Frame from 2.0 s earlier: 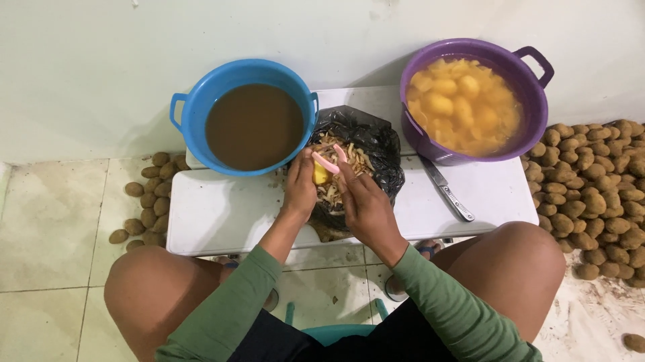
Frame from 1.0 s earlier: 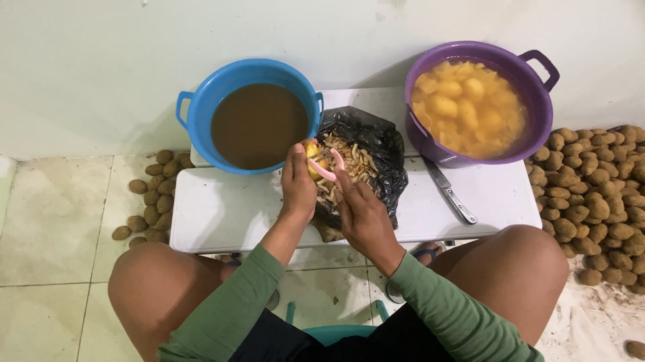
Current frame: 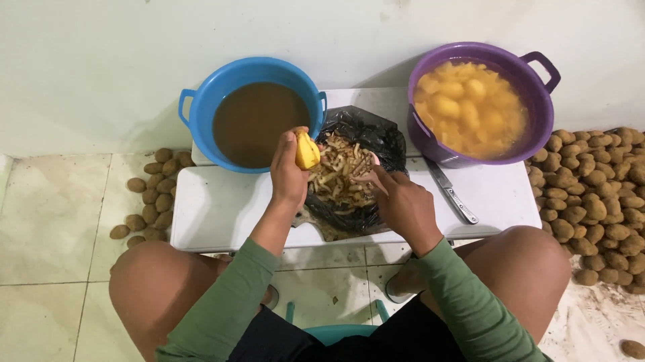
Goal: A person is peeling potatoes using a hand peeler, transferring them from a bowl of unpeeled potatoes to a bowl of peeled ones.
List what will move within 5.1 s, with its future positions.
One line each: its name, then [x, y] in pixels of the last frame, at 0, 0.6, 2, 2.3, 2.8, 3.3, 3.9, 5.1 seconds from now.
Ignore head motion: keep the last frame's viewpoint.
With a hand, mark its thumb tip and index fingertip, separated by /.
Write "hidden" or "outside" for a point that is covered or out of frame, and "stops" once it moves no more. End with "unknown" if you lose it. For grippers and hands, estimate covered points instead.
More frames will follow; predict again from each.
yellow peeled potato: [306, 151] [323, 164] [302, 153] [300, 155] [299, 154] [287, 147] [305, 152] [321, 160]
pink Y-shaped hand peeler: [373, 175] [349, 166] [332, 179] [332, 182] [332, 183] [331, 190] [368, 170] [369, 154]
left hand: [287, 135]/[307, 129] [309, 145]/[330, 137] [278, 147]/[294, 135] [276, 150]/[291, 137] [275, 145]/[289, 135] [261, 142]/[276, 129] [283, 132]/[309, 129] [308, 148]/[326, 145]
right hand: [379, 192]/[373, 168] [359, 182]/[355, 154] [341, 198]/[336, 171] [341, 200]/[336, 173] [339, 202]/[334, 175] [338, 209]/[333, 183] [377, 187]/[372, 163] [362, 167]/[358, 138]

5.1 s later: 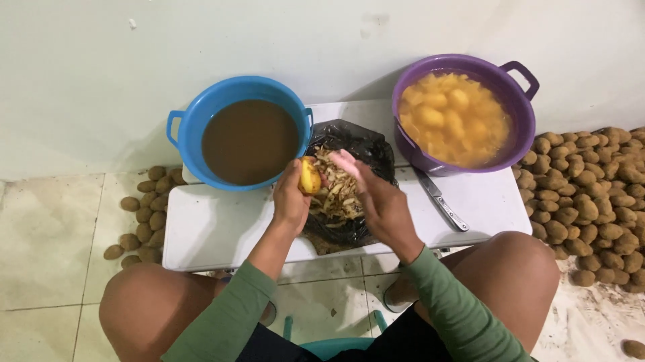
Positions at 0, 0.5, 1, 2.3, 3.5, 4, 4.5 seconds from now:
yellow peeled potato: [309, 176] [314, 181] [308, 175] [292, 164] [300, 165] [315, 175] [312, 175]
pink Y-shaped hand peeler: [354, 170] [329, 180] [327, 186] [322, 196] [355, 179] [336, 183] [334, 186]
left hand: [296, 164]/[315, 160] [297, 164]/[305, 155] [288, 160]/[305, 157] [275, 155]/[290, 149] [280, 153]/[299, 146] [302, 161]/[318, 155] [300, 160]/[316, 153]
right hand: [347, 183]/[343, 155] [336, 200]/[333, 172] [332, 209]/[328, 180] [328, 216]/[323, 189] [361, 197]/[358, 174] [344, 200]/[338, 174] [342, 204]/[335, 178]

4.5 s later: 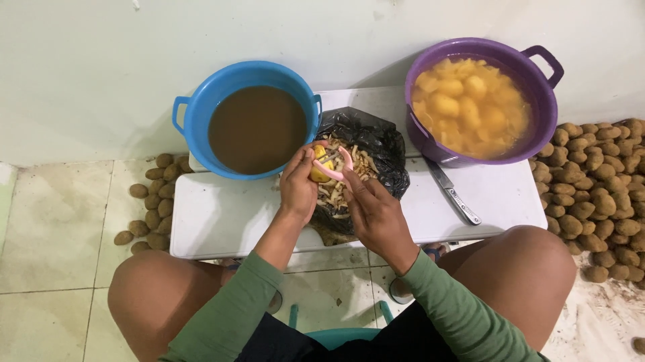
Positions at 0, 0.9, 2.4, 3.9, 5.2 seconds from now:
yellow peeled potato: [321, 164] [302, 153] [311, 149] [323, 155] [317, 155]
pink Y-shaped hand peeler: [343, 176] [332, 188] [346, 176] [355, 170] [348, 173]
left hand: [308, 149]/[325, 142] [283, 147]/[297, 136] [295, 145]/[309, 143] [321, 146]/[322, 142] [301, 144]/[315, 150]
right hand: [351, 195]/[345, 168] [341, 205]/[334, 177] [350, 197]/[347, 168] [362, 187]/[355, 165] [358, 192]/[351, 170]

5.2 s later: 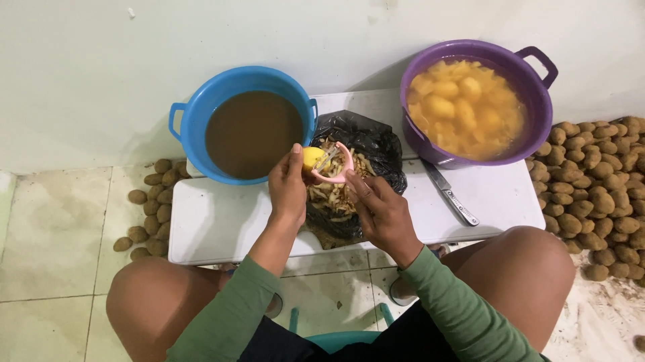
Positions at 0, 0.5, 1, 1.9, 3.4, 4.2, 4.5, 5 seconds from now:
yellow peeled potato: [313, 159] [312, 159] [298, 153] [308, 162] [317, 168] [310, 163] [304, 156] [307, 165]
pink Y-shaped hand peeler: [344, 177] [343, 178] [354, 170] [363, 175] [335, 181] [333, 185] [331, 191] [334, 191]
left hand: [296, 149]/[311, 154] [296, 146]/[313, 154] [276, 136]/[297, 139] [302, 153]/[305, 136] [301, 160]/[317, 147] [297, 156]/[310, 142] [290, 151]/[305, 139] [291, 147]/[306, 155]
right hand: [355, 196]/[347, 174] [354, 196]/[346, 176] [367, 185]/[358, 164] [379, 193]/[367, 172] [339, 205]/[337, 175] [337, 208]/[334, 180] [337, 213]/[332, 184] [343, 212]/[338, 182]

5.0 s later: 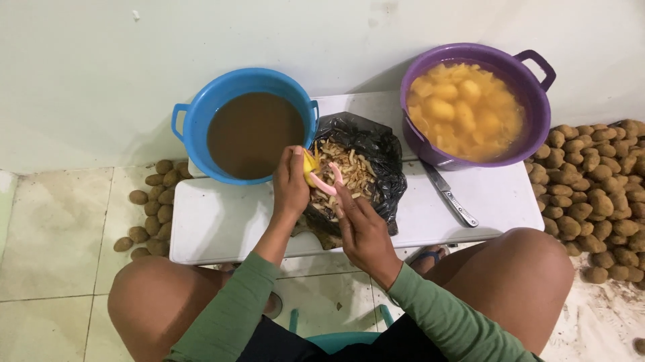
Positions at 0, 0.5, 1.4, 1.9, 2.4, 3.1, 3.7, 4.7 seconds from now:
yellow peeled potato: [308, 165] [304, 167] [304, 166] [305, 166] [306, 166] [289, 157] [305, 163] [317, 169]
pink Y-shaped hand peeler: [336, 191] [334, 191] [334, 193] [335, 195] [335, 195] [333, 203] [368, 174] [372, 166]
left hand: [293, 147]/[307, 156] [287, 153]/[300, 159] [284, 155]/[296, 158] [284, 151]/[293, 155] [288, 151]/[296, 156] [267, 137]/[283, 148] [291, 141]/[309, 154] [323, 158]/[325, 157]
right hand: [344, 211]/[339, 182] [341, 212]/[336, 183] [340, 214]/[336, 186] [338, 214]/[335, 184] [344, 215]/[339, 187] [340, 223]/[334, 196] [382, 185]/[371, 173] [388, 176]/[379, 162]

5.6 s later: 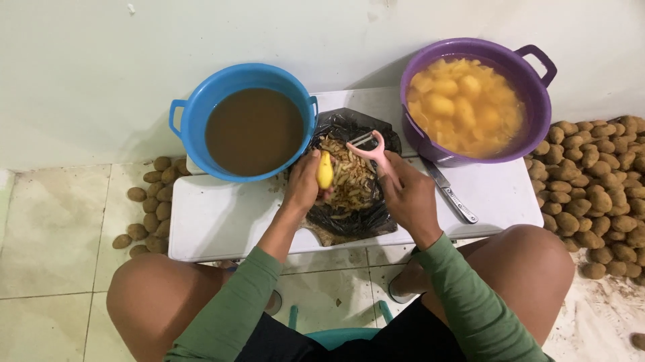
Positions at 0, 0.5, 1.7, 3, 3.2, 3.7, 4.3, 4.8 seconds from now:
yellow peeled potato: [324, 169] [328, 169] [306, 154] [329, 160] [328, 159] [321, 153] [327, 162] [317, 167]
pink Y-shaped hand peeler: [377, 154] [348, 169] [334, 181] [354, 171] [353, 171] [358, 176] [357, 168] [363, 165]
left hand: [316, 152]/[334, 163] [311, 153]/[332, 161] [287, 145]/[312, 143] [316, 152]/[326, 140] [314, 152]/[324, 140] [307, 145]/[316, 135] [312, 149]/[323, 141] [312, 153]/[321, 152]
right hand: [383, 171]/[385, 153] [358, 192]/[351, 163] [343, 205]/[337, 177] [363, 195]/[356, 170] [361, 195]/[355, 168] [368, 196]/[360, 171] [368, 189]/[361, 167] [375, 183]/[372, 158]

